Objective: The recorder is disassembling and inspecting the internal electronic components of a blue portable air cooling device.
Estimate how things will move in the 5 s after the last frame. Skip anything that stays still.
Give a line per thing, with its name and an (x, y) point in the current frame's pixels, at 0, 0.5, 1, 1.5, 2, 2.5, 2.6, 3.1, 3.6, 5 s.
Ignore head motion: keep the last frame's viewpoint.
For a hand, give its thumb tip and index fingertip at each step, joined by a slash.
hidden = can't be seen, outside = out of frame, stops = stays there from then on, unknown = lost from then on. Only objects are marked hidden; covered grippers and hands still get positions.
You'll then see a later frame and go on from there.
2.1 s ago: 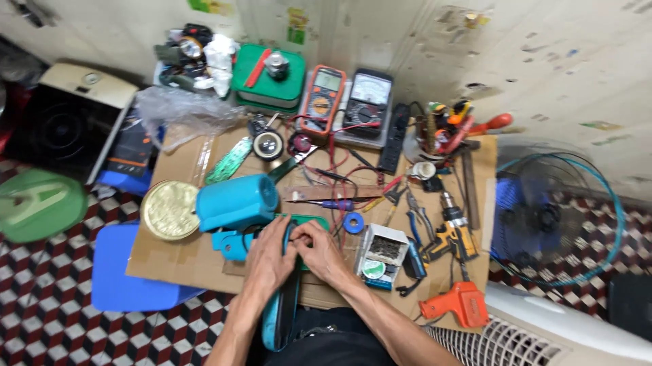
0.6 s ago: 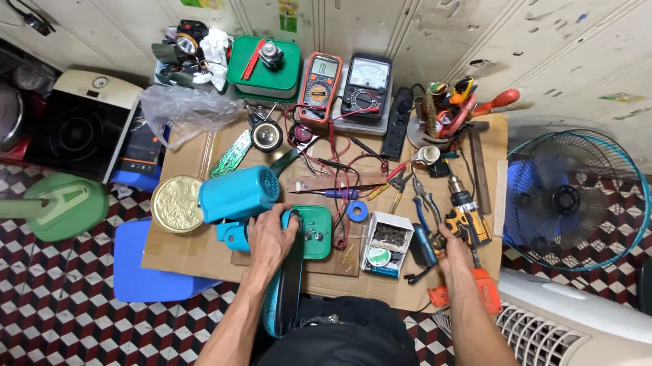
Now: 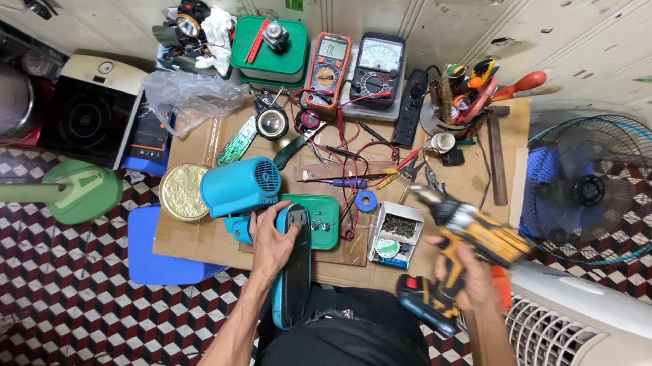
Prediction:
yellow and black cordless drill: (467, 249) (392, 245) (391, 246) (393, 245) (396, 237) (396, 241) (397, 240) (397, 243) (397, 247) (391, 243)
right hand: (470, 248)/(441, 241) (373, 248)/(368, 249) (376, 248)/(371, 246) (376, 251)/(372, 246) (378, 244)/(377, 251) (380, 244)/(378, 248) (381, 243)/(377, 247) (382, 244)/(379, 248) (379, 253)/(371, 252) (372, 251)/(369, 255)

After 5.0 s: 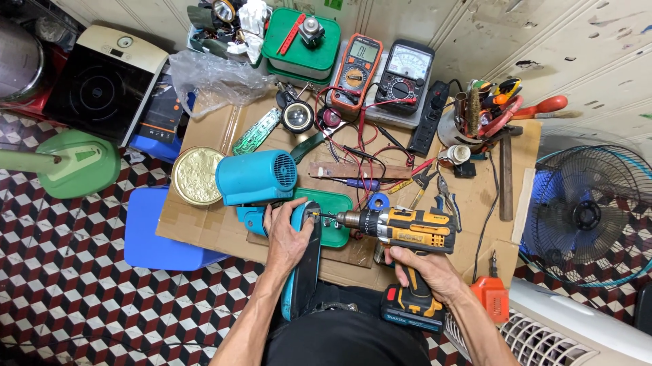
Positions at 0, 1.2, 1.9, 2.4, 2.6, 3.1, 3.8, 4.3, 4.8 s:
blue portable fan body: (279, 212) (281, 212) (282, 214) (280, 215) (291, 206) (290, 206) (248, 221) (217, 224) (217, 224)
yellow and black cordless drill: (416, 245) (418, 246) (428, 252) (495, 251) (489, 237) (481, 227) stops
round gold tin lid: (198, 176) (198, 176) (198, 176) (198, 176) (198, 176) (198, 176) (198, 176) (204, 181) (193, 190)
small grey metal plate: (312, 213) (310, 210) (314, 209) (305, 209) (294, 211) (265, 217) (225, 225) hidden hidden
left hand: (314, 221)/(305, 200) (315, 218)/(304, 199) (317, 214)/(307, 198) (310, 214)/(301, 199) (314, 211)/(308, 193) (316, 203)/(312, 194) (215, 224)/(214, 220) (188, 205)/(194, 210) (180, 213)/(183, 214)
right hand: (393, 251)/(388, 255) (399, 250)/(392, 255) (408, 256)/(399, 252) (499, 234)/(483, 229) (496, 221)/(477, 219) (431, 225)/(438, 218) (316, 226)/(314, 215) (322, 221)/(325, 215) (325, 219)/(331, 213)

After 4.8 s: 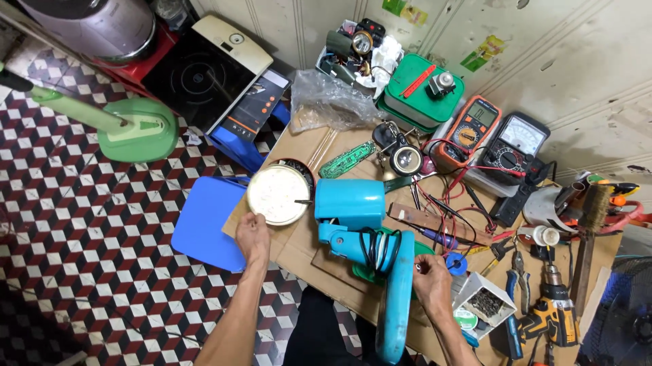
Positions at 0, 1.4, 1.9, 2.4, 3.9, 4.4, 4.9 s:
round gold tin lid: (278, 194) (332, 252) (386, 276) (358, 289) (460, 309) (519, 350) outside
bunch of small screws and metal parts: hidden (419, 271) (427, 335) (388, 333) (515, 364) outside outside
left hand: (263, 215)/(261, 215) (310, 282)/(304, 276) (366, 311)/(356, 295) (340, 329)/(330, 314) (445, 336)/(432, 316) outside (458, 349)/(447, 336)
right hand: (410, 265)/(416, 261) (420, 260)/(418, 259) (409, 296)/(404, 286) (428, 279)/(431, 266) (512, 320)/(497, 313) outside outside

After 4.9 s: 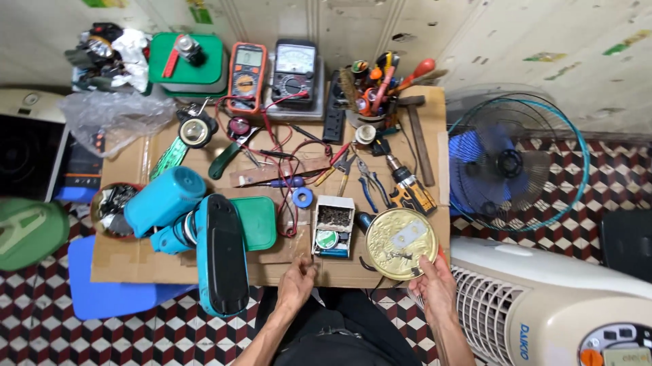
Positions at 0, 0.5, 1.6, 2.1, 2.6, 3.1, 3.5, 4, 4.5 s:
yellow and black cordless drill: (409, 193) (409, 193) (409, 193) (409, 196) (399, 177) stops
round gold tin lid: (401, 243) (388, 253) (421, 261) (436, 296) (439, 320) (441, 332) (416, 294) (385, 261) (385, 261)
small grey metal plate: (409, 235) (394, 242) (431, 254) (449, 291) (454, 314) (456, 327) (428, 288) (401, 274) (374, 260)
bunch of small screws and metal parts: (401, 257) (387, 264) (423, 273) (441, 306) (447, 328) (450, 340) (430, 305) (394, 296) (354, 287)
orange soldering gun: (418, 259) (418, 259) (418, 259) (418, 259) (418, 259) (427, 247) (418, 214) (425, 231) (425, 231)
left hand: (315, 269)/(310, 263) (312, 235)/(308, 222) (367, 242)/(370, 222) (394, 229)/(380, 208) (389, 250)/(395, 236) (404, 247)/(403, 238) (385, 214)/(393, 198) (385, 251)/(390, 226) (177, 304)/(186, 296)
right hand: (423, 258)/(420, 248) (412, 264)/(405, 261) (438, 283)/(432, 277) (449, 320)/(444, 315) (451, 342)/(446, 336) (454, 355)/(448, 349) (435, 312)/(429, 307) (414, 288)/(417, 277) (315, 282)/(319, 273)

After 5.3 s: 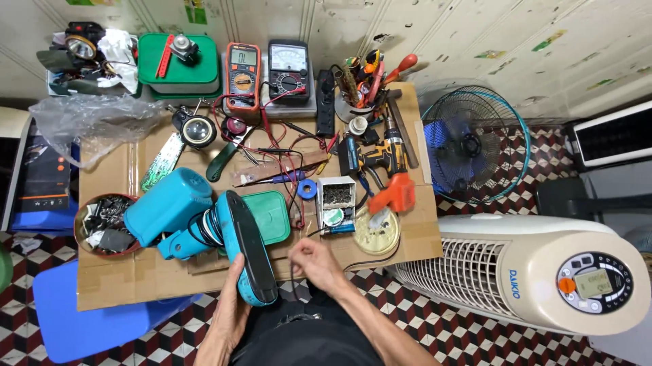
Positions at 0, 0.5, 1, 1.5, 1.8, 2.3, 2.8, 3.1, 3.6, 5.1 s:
blue portable fan body: (212, 229) (209, 236) (207, 235) (204, 236) (203, 236) (206, 236) (192, 238) (182, 249) (142, 273) (146, 277)
black plastic base cover: (251, 247) (249, 252) (243, 246) (245, 247) (245, 247) (260, 242) (304, 195) (294, 187) stops
orange soldering gun: (396, 194) (381, 198) stops
left hand: (238, 259)/(253, 259) (231, 265)/(253, 261) (230, 262)/(255, 260) (229, 264)/(252, 259) (230, 265)/(253, 259) (229, 263)/(250, 257) (244, 263)/(234, 254) (228, 286)/(205, 260) (145, 331)/(146, 290) (63, 328)/(98, 319)
right hand: (291, 254)/(291, 259) (284, 261)/(283, 254) (259, 307)/(260, 290) (255, 300)/(261, 279) (253, 298)/(255, 279) (282, 283)/(277, 250) (331, 215)/(324, 205) (305, 223)/(309, 205) (205, 259)/(201, 255) (198, 241)/(194, 242)

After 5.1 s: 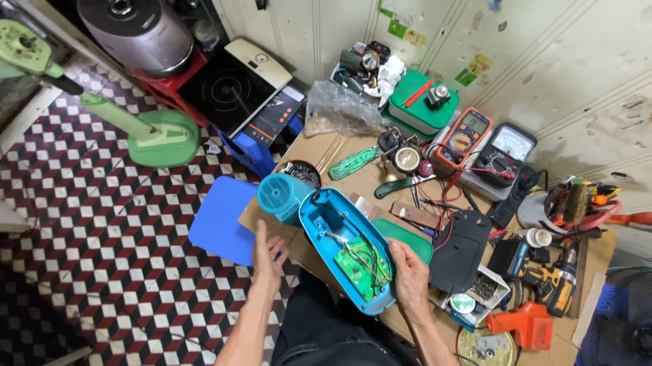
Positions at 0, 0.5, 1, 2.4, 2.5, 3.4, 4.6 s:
blue portable fan body: (336, 239) (348, 229) (344, 217) (345, 220) (348, 222) (345, 214) (354, 224)
orange soldering gun: (528, 324) (528, 324) (528, 324) (528, 324) (528, 324) (524, 329) outside
left hand: (260, 227)/(264, 233) (291, 170)/(285, 166) (301, 156)/(290, 144) (346, 235)/(351, 225) (350, 242)/(353, 229) (351, 238)/(343, 219) (357, 248)/(348, 217)
right hand: (394, 245)/(384, 241) (408, 240)/(396, 239) (423, 228)/(397, 232) (433, 241)/(392, 236) (442, 254)/(400, 244) (490, 310)/(488, 316) outside

